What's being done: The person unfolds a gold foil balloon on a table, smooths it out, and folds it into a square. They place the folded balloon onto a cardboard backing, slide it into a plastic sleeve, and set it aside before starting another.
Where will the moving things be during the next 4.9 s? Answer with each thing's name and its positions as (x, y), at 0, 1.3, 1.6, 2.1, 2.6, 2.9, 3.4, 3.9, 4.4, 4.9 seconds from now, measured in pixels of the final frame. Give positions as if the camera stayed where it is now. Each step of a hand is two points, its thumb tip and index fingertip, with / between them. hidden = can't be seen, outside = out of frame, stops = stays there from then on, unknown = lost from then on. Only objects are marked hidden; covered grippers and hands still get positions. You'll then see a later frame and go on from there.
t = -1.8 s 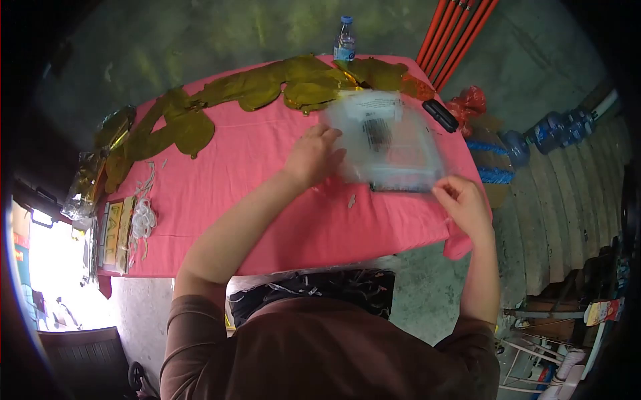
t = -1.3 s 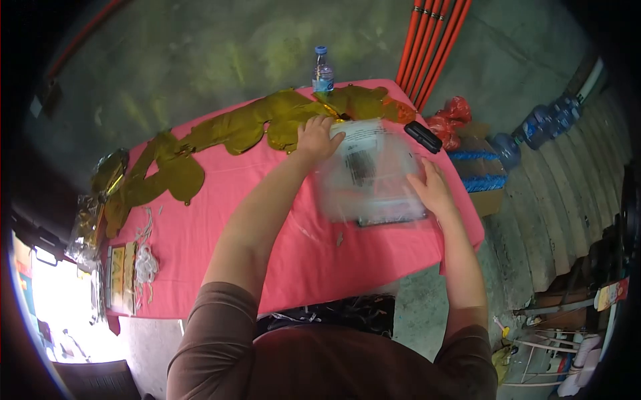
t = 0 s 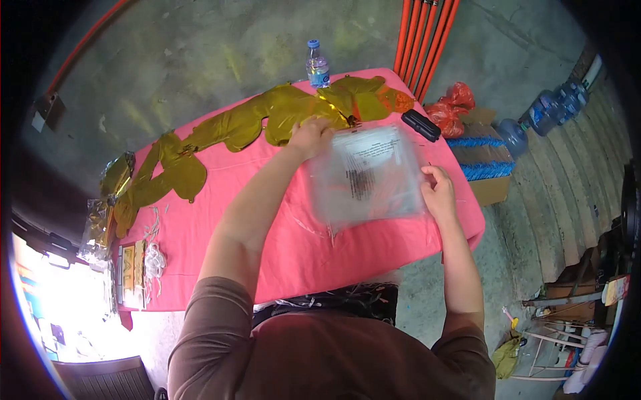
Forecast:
stack of clear plastic sleeves: (367, 175) (363, 166) (377, 160) (356, 170) (354, 164) stops
gold foil letter A balloon: (160, 180) (160, 180) (160, 180) (160, 180) (160, 180) (160, 180) (160, 180) (155, 183) (115, 152) (78, 114)
left hand: (331, 136)/(327, 132) (318, 214)/(317, 191) (254, 238)/(247, 215) (164, 254)/(143, 246) (156, 245)/(152, 247) (161, 227)/(154, 224) (189, 195)/(190, 192) (183, 187)/(181, 192) (67, 142)/(72, 143) (58, 109)/(66, 108)
right hand: (427, 183)/(424, 169) (409, 148)/(405, 145) (426, 155)/(423, 136) (330, 189)/(324, 172) (284, 224)/(275, 210) (274, 226)/(268, 214) (231, 216)/(228, 209) (187, 196)/(174, 175) (191, 201)/(187, 183) (191, 200)/(185, 177)

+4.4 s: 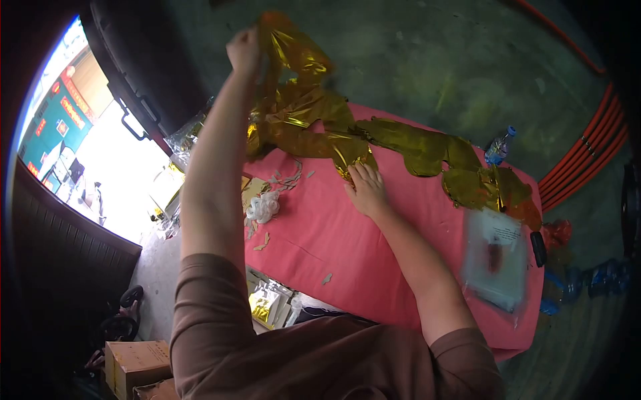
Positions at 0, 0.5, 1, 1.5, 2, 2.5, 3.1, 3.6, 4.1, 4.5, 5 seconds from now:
gold foil letter A balloon: (290, 80) (347, 22) (356, 192) (376, 219) (366, 238) (367, 240) (375, 242) stops
gold foil letter F balloon: (421, 144) (421, 144) (421, 144) (421, 144) (421, 144) (421, 144) (408, 140) (482, 96) (429, 119) (391, 224) (377, 227)
left hand: (254, 27)/(257, 34) outside/(358, 2) (426, 271)/(422, 268) (340, 221)/(339, 201) (351, 215)/(344, 205) (374, 188)/(371, 170) (375, 187)/(371, 172) (373, 188)/(371, 171) (375, 182)/(374, 163) (354, 219)/(361, 200) (357, 217)/(363, 197)
right hand: (346, 186)/(351, 166) (350, 186)/(357, 161) (429, 187)/(428, 186) (406, 216)/(420, 187) (389, 222)/(396, 207) (390, 148)/(394, 144) (393, 142)/(400, 144) (487, 62)/(496, 69) (432, 156)/(423, 145) (385, 285)/(367, 281) (361, 240)/(368, 210)

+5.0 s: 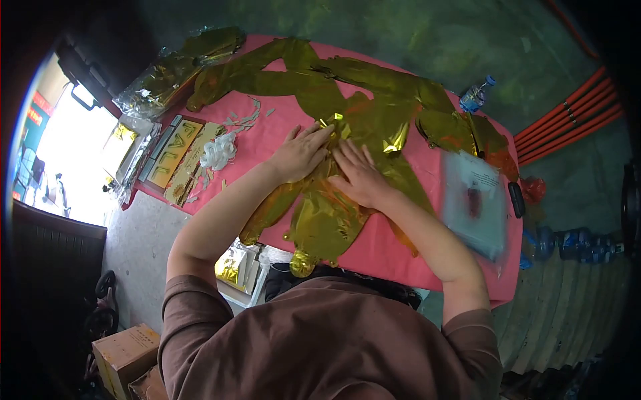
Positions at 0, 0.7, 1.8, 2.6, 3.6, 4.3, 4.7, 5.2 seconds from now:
gold foil letter F balloon: (349, 165) (340, 171) (343, 181) stops
left hand: (324, 155)/(330, 133) (310, 149)/(313, 133) (323, 182)/(336, 159) (318, 179)/(317, 146) (307, 174)/(310, 143) unknown
right hand: (330, 181)/(336, 148) (332, 174)/(341, 141) (396, 196)/(415, 169) (352, 182)/(358, 149) unknown

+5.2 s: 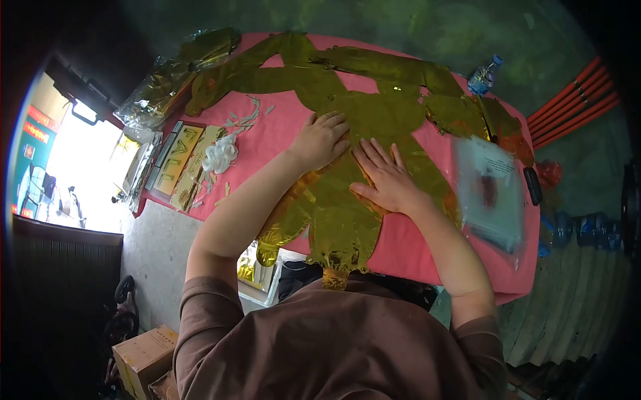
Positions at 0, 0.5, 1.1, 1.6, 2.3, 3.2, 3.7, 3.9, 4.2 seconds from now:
gold foil letter L balloon: (473, 116) (473, 116) (473, 116) (473, 116) (475, 110) (475, 102) (509, 104) (508, 114) (486, 115)
right hand: (353, 187)/(358, 148) (418, 126)/(424, 117) (441, 113)/(444, 115) (498, 134)/(508, 136) (440, 132)/(444, 127) (493, 98)/(493, 99) (544, 114)/(543, 115) (543, 134)/(545, 137) (473, 121)/(484, 113)

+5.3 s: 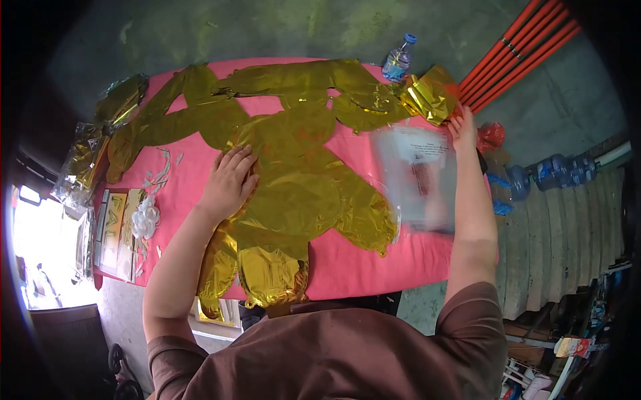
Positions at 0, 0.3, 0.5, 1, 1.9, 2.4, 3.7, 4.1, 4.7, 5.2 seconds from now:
gold foil letter L balloon: (426, 97) (412, 101) (409, 102) (422, 92) (291, 150) (286, 145) (304, 161) (285, 176) (281, 185) (267, 183)
right hand: (466, 107)/(460, 110) (434, 106)/(447, 106) (426, 113)/(444, 114) (446, 97)/(448, 96) (362, 186)/(362, 167) (309, 163)/(312, 157) (338, 119)/(327, 116) (295, 177)/(291, 146) (267, 223)/(266, 187) unknown

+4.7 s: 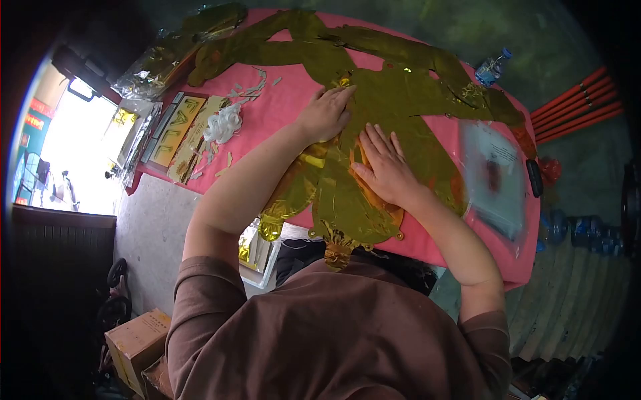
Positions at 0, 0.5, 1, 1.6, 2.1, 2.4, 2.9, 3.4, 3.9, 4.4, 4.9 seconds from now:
gold foil letter L balloon: (376, 135) (363, 129) (363, 129) (363, 129) (363, 129) (363, 129) (363, 129) (363, 129) (377, 127) (381, 125) (385, 126)
left hand: (347, 113)/(351, 87) (326, 122)/(332, 106) (325, 138)/(331, 123) (325, 139)/(330, 118) (326, 140)/(331, 120) (326, 138)/(331, 121) (325, 139)/(331, 124) (324, 137)/(331, 121) (373, 112)/(375, 103) (376, 111)/(381, 96) (376, 111)/(382, 96)

